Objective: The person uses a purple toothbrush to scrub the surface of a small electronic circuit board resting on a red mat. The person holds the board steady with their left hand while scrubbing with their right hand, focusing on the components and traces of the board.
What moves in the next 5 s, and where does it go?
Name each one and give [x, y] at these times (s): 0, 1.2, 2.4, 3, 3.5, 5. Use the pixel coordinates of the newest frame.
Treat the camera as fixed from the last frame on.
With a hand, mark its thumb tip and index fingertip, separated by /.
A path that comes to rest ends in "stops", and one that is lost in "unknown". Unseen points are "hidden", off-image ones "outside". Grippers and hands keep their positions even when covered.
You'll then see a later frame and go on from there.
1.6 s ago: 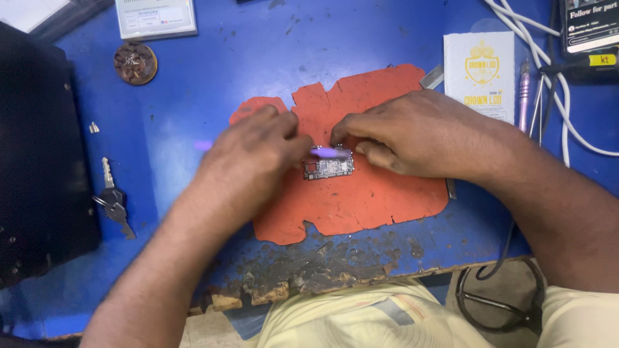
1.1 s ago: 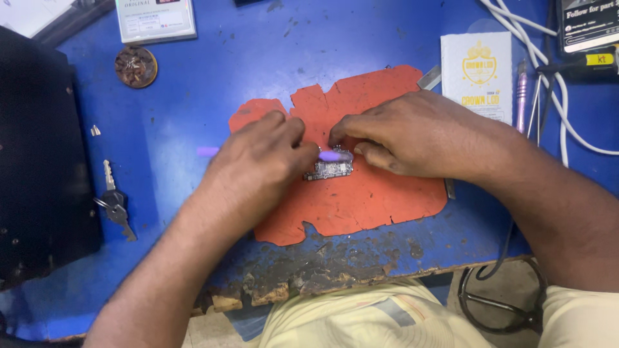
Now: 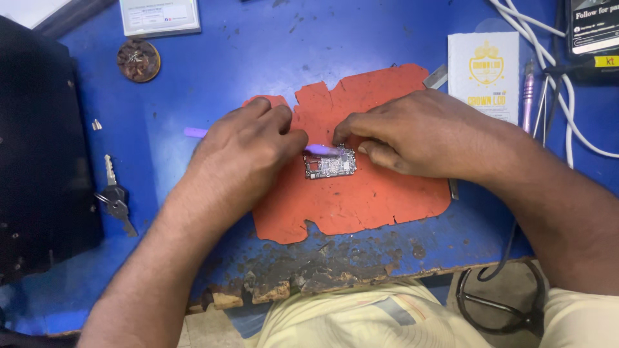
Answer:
left hand: [279, 150]/[286, 147] [285, 156]/[291, 151] [282, 156]/[291, 147] [290, 157]/[301, 149] [282, 154]/[287, 152] [280, 137]/[288, 133]

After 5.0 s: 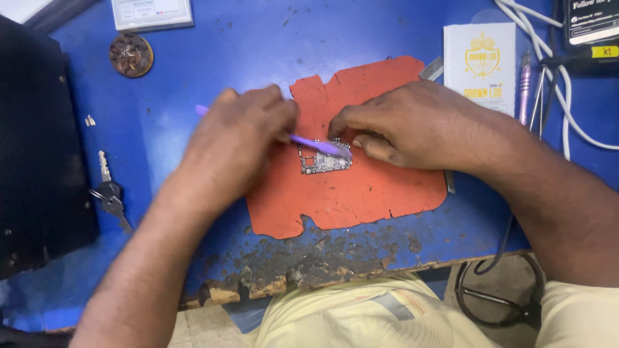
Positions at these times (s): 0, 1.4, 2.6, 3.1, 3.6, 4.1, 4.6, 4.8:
purple toothbrush: [304, 141] [295, 137] [297, 138] [302, 147] [297, 138] [289, 133] [304, 145] [301, 140]
left hand: [276, 132]/[284, 128] [267, 132]/[275, 124] [260, 124]/[270, 120] [270, 138]/[281, 131] [272, 127]/[279, 123] [253, 124]/[262, 123] [277, 131]/[284, 131] [281, 128]/[282, 127]

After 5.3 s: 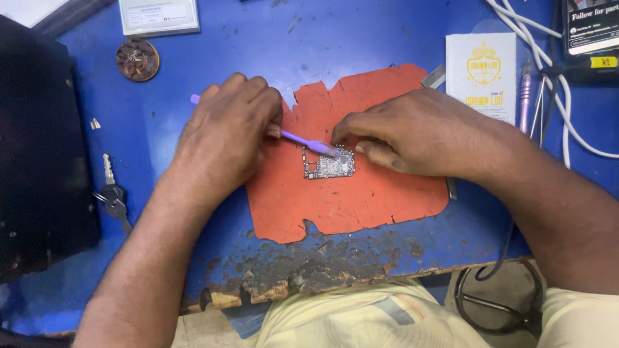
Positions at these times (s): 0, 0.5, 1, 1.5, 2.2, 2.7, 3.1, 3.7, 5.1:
purple toothbrush: [295, 138] [306, 149] [299, 139] [310, 150] [303, 148] [299, 147] [307, 157] [308, 158] [298, 141]
left hand: [263, 129]/[269, 127] [281, 139]/[285, 135] [266, 128]/[275, 125] [283, 137]/[288, 136] [277, 135]/[282, 135] [277, 134]/[280, 133] [280, 144]/[285, 143] [287, 142]/[286, 142] [264, 132]/[269, 131]

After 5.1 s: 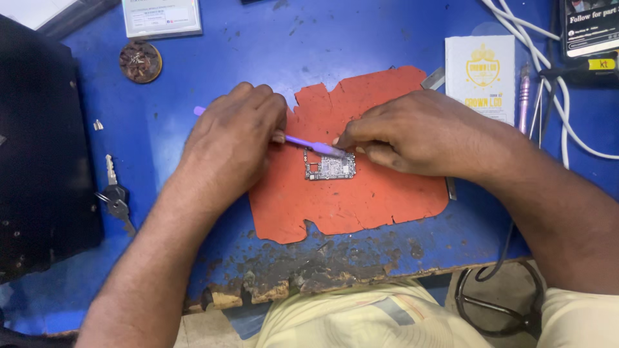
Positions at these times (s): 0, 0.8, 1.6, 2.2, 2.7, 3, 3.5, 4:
purple toothbrush: [299, 142] [313, 154] [299, 142] [296, 141] [311, 158] [311, 156] [296, 144] [308, 156]
left hand: [265, 133]/[270, 132] [292, 144]/[291, 142] [272, 133]/[275, 128] [263, 133]/[270, 129] [288, 143]/[289, 141] [288, 143]/[291, 138] [264, 135]/[270, 132] [289, 144]/[288, 142]

